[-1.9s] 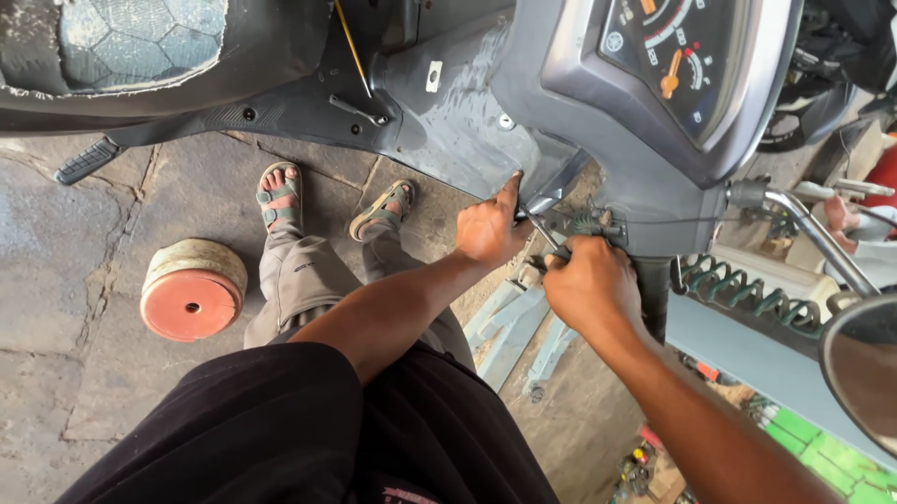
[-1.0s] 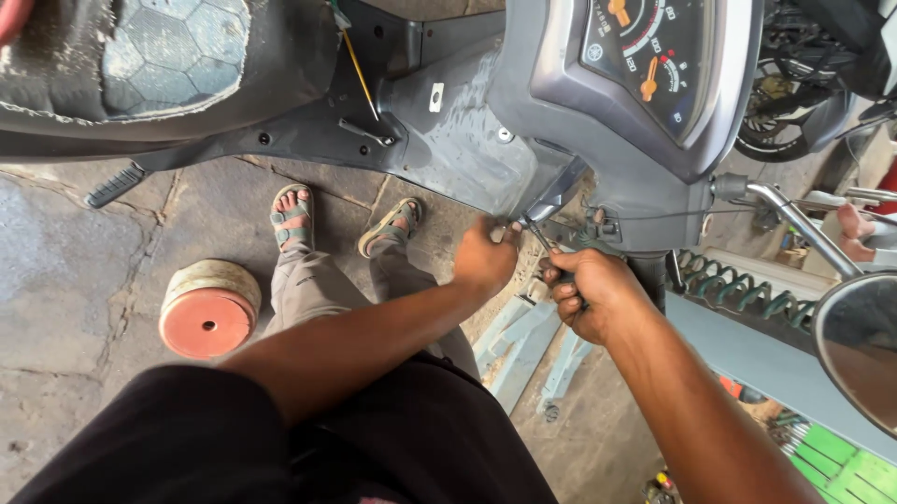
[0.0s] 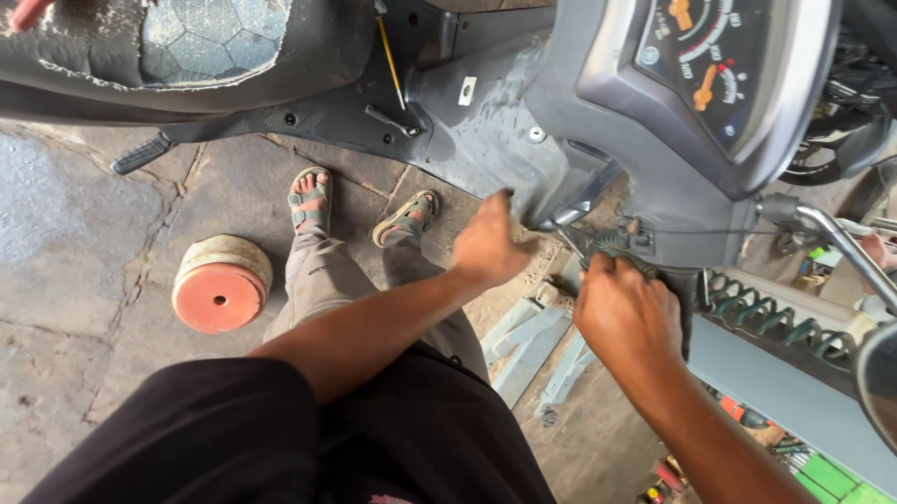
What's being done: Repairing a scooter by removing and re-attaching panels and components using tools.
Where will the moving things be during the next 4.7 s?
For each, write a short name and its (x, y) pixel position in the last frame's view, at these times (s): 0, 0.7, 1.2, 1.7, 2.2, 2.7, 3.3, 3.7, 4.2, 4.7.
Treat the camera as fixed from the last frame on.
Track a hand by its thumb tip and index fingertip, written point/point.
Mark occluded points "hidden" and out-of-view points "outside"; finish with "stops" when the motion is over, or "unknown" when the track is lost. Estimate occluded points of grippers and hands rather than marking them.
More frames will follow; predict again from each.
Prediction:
black-handled screwdriver: (584, 260) (587, 260) (589, 262) (585, 266) (588, 257) (583, 253) (567, 259) (575, 267) (575, 261) (567, 265)
left hand: (542, 241)/(513, 194) (557, 238)/(528, 216) (558, 235)/(532, 213) (559, 236)/(531, 216) (556, 234)/(524, 216) (550, 238)/(519, 220) stops
right hand: (588, 277)/(603, 278) (598, 282)/(610, 281) (584, 263)/(597, 277) (582, 271)/(600, 272) (597, 284)/(595, 287) (588, 282)/(584, 285) (571, 271)/(584, 285) (575, 283)/(581, 287) (572, 287)/(569, 302) (573, 268)/(566, 283)

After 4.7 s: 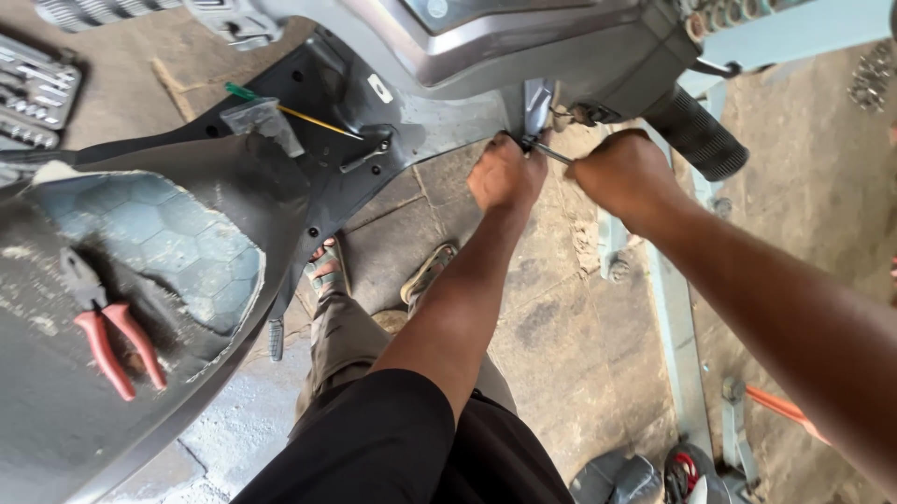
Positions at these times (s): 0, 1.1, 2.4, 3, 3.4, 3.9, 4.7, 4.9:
black-handled screwdriver: (573, 165) (572, 155) (590, 151) (586, 156) (596, 158) (592, 157) stops
left hand: (552, 135)/(514, 154) (542, 146)/(515, 160) (548, 138)/(558, 134) (552, 136)/(563, 137) (549, 135)/(561, 137) (549, 131)/(562, 134) (554, 128)/(518, 142) (553, 133)/(506, 130)
right hand: (580, 163)/(587, 178) (573, 153)/(581, 180) (585, 152)/(591, 161) (582, 166)/(598, 160) (584, 164)/(596, 164) (599, 163)/(610, 165) (603, 171)/(610, 153) (607, 157)/(621, 151)

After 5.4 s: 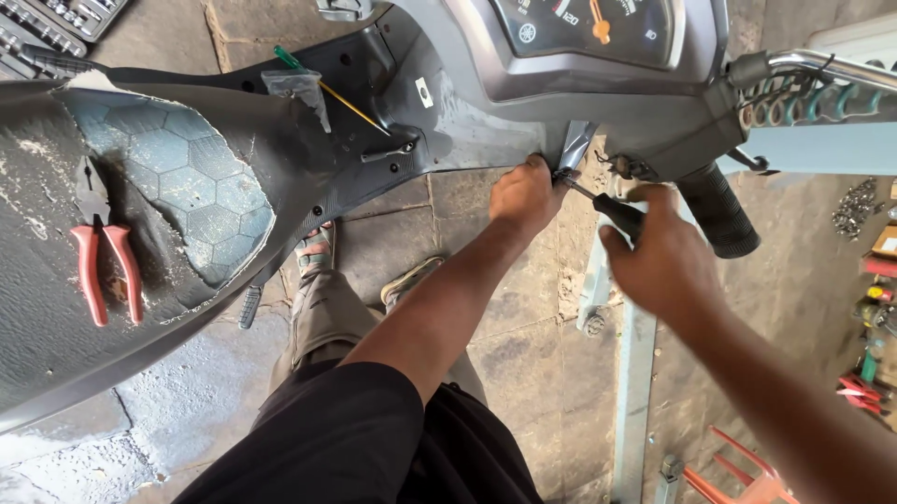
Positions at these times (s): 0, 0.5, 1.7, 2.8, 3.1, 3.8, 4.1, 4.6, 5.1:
black-handled screwdriver: (607, 206) (610, 206) (608, 202) (609, 202) (607, 204) (606, 204) (604, 199) (649, 304) (644, 341)
scooter handlebar with speedometer housing: (572, 25) (572, 25) (572, 25) (572, 25) (572, 25) (572, 25) (572, 25) (572, 25) (600, 39)
left hand: (576, 175)/(535, 170) (579, 176)/(538, 176) (571, 178)/(539, 173) (572, 180)/(537, 172) (575, 177)/(536, 172) (571, 179)/(536, 171) (573, 179)/(534, 173) (562, 217)/(542, 211) (723, 204)/(697, 187)
right hand: (617, 221)/(634, 206) (621, 233)/(640, 210) (620, 215)/(635, 207) (625, 208)/(635, 225) (614, 223)/(630, 214) (612, 219)/(628, 210) (609, 205)/(619, 213) (663, 318)/(668, 316) (649, 336)/(651, 337)

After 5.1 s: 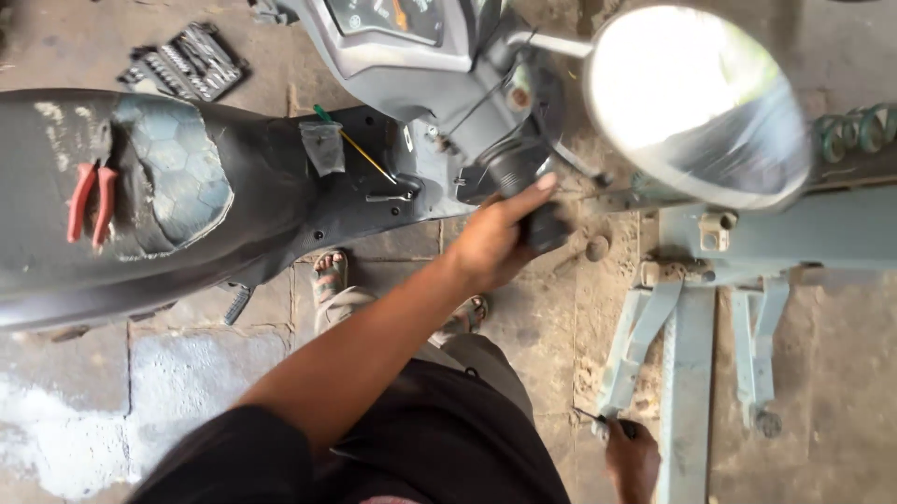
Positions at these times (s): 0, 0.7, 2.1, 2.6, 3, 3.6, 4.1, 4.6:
black-handled screwdriver: (608, 423) (589, 309) (477, 278) (471, 271) (473, 266) (471, 270) (468, 279) (465, 263)
scooter handlebar with speedometer housing: (392, 25) (397, 112) (404, 152) stops
left hand: (548, 188)/(556, 190) (317, 276)/(293, 263) (464, 239)/(441, 226) (467, 242)/(446, 230) stops
right hand: (612, 416)/(620, 422) (582, 311)/(594, 302) (490, 279)/(468, 271) (490, 269)/(472, 259) (492, 265)/(476, 254) (491, 269)/(478, 264) (489, 276)/(470, 275) (474, 268)/(486, 245)

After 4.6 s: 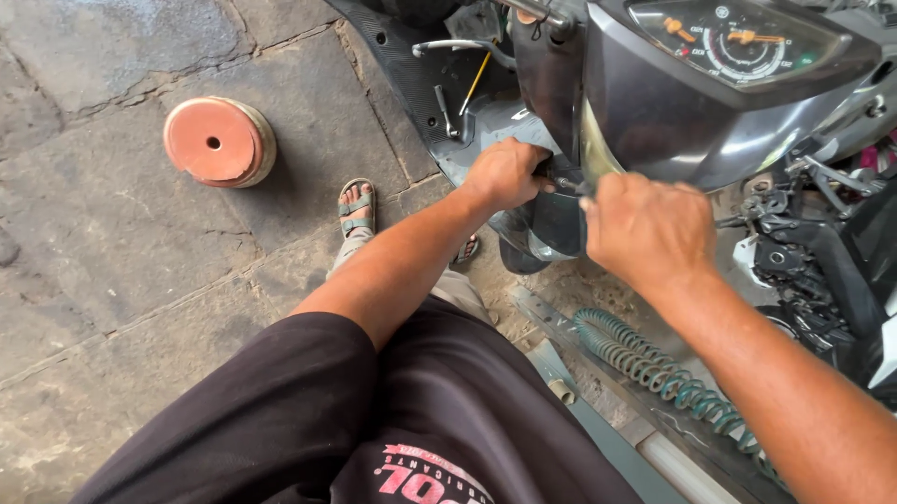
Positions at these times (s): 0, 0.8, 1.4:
right hand: (588, 200)/(617, 200) (605, 217)/(613, 206) (599, 195)/(622, 201)

